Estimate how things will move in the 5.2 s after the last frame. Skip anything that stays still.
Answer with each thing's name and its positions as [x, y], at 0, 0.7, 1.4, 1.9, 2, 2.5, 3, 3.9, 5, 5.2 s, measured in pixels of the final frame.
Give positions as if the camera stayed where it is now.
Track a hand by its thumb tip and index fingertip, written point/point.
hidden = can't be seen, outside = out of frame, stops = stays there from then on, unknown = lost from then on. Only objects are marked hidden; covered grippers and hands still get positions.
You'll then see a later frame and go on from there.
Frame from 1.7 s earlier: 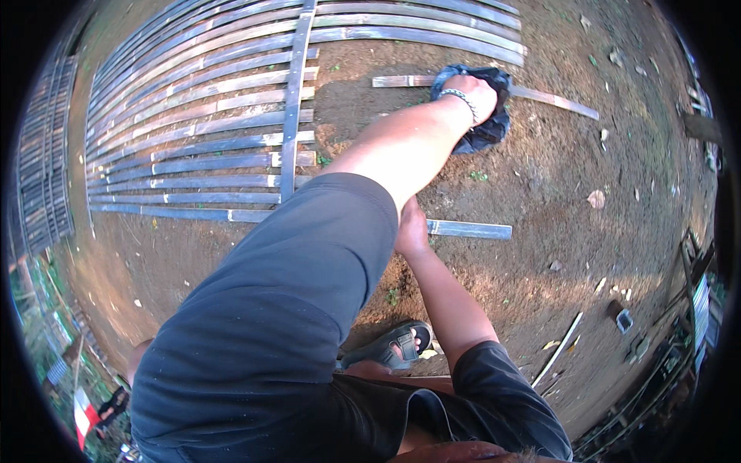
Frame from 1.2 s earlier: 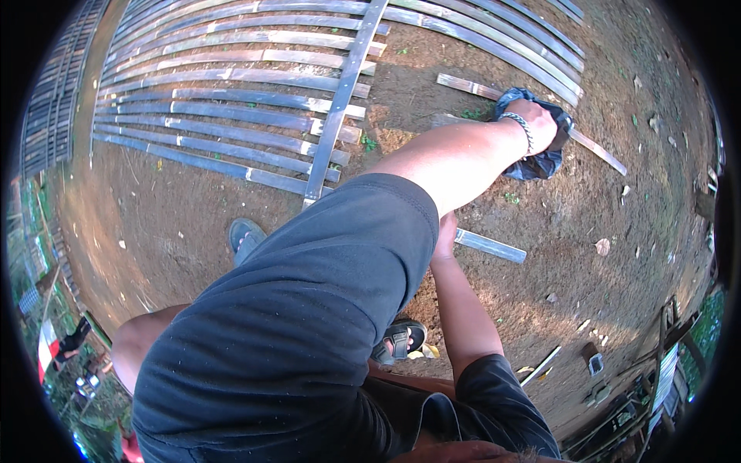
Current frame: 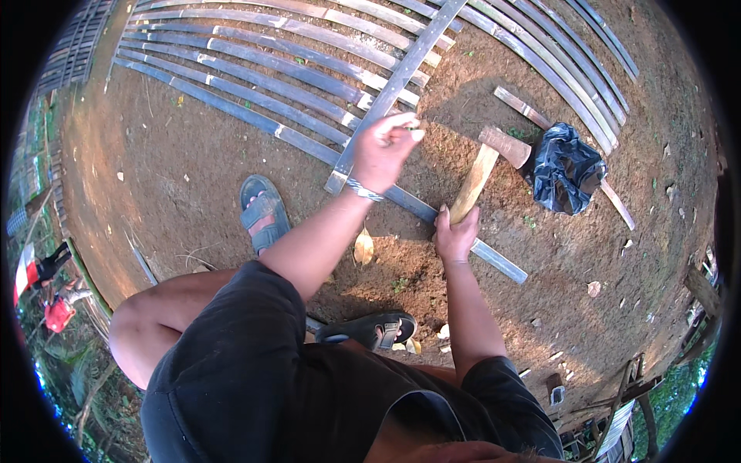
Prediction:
hatchet with wooden handle: [484, 164] [489, 165] [470, 152] [415, 131] [413, 130] [424, 128] [417, 133] [419, 134] [443, 140] [416, 140]
small metal nail: [417, 124] [383, 110] [386, 111] [385, 107] [384, 107] [385, 111] [384, 108] hidden hidden hidden
left hand: [418, 134]/[417, 120] [383, 114]/[380, 108] [385, 115]/[384, 108] [385, 115]/[385, 112] [385, 115]/[385, 112] [384, 114]/[385, 111] [385, 116]/[385, 114] [372, 117]/[356, 90] [374, 114]/[358, 87] unknown
right hand: [443, 208]/[459, 209] [448, 207]/[462, 209] [442, 206]/[456, 206] [429, 184]/[438, 156] [432, 183]/[439, 154] [432, 183]/[439, 154] [434, 186]/[440, 159] [426, 191]/[437, 164] stops

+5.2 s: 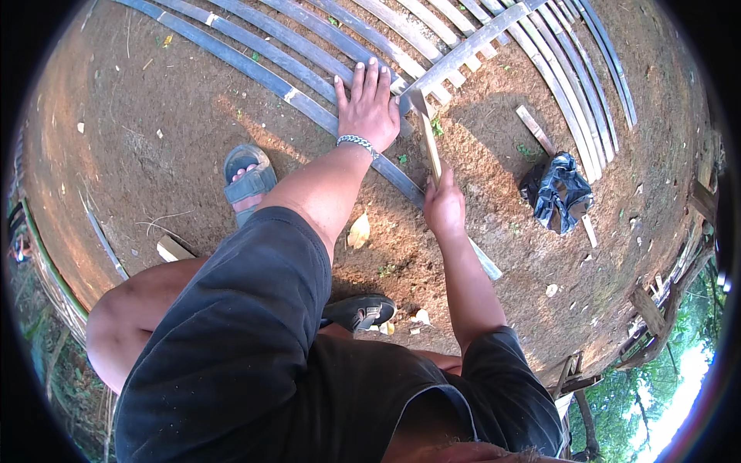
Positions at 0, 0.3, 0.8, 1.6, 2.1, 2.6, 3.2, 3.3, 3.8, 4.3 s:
hatchet with wooden handle: [428, 132] [470, 174] [433, 128] [497, 184] [457, 194] [475, 179] [496, 161] [501, 167] [497, 180] [495, 182]
right hand: [433, 180]/[445, 164] [436, 181]/[447, 167] [433, 176]/[443, 164] [452, 210]/[460, 207] [441, 203]/[449, 203] [444, 202]/[452, 201] [445, 207]/[460, 202] [451, 210]/[464, 206] stops

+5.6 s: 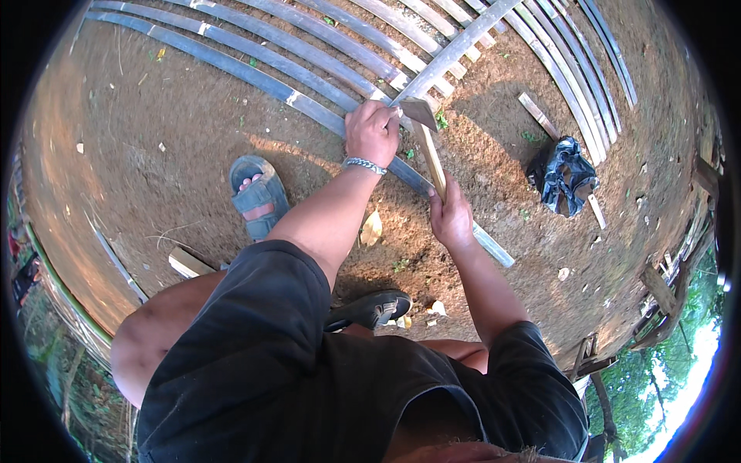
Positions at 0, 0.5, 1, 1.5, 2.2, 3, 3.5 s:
hatchet with wooden handle: [426, 141] [425, 138] [431, 138] [432, 137] [437, 142] [473, 163] [422, 137]

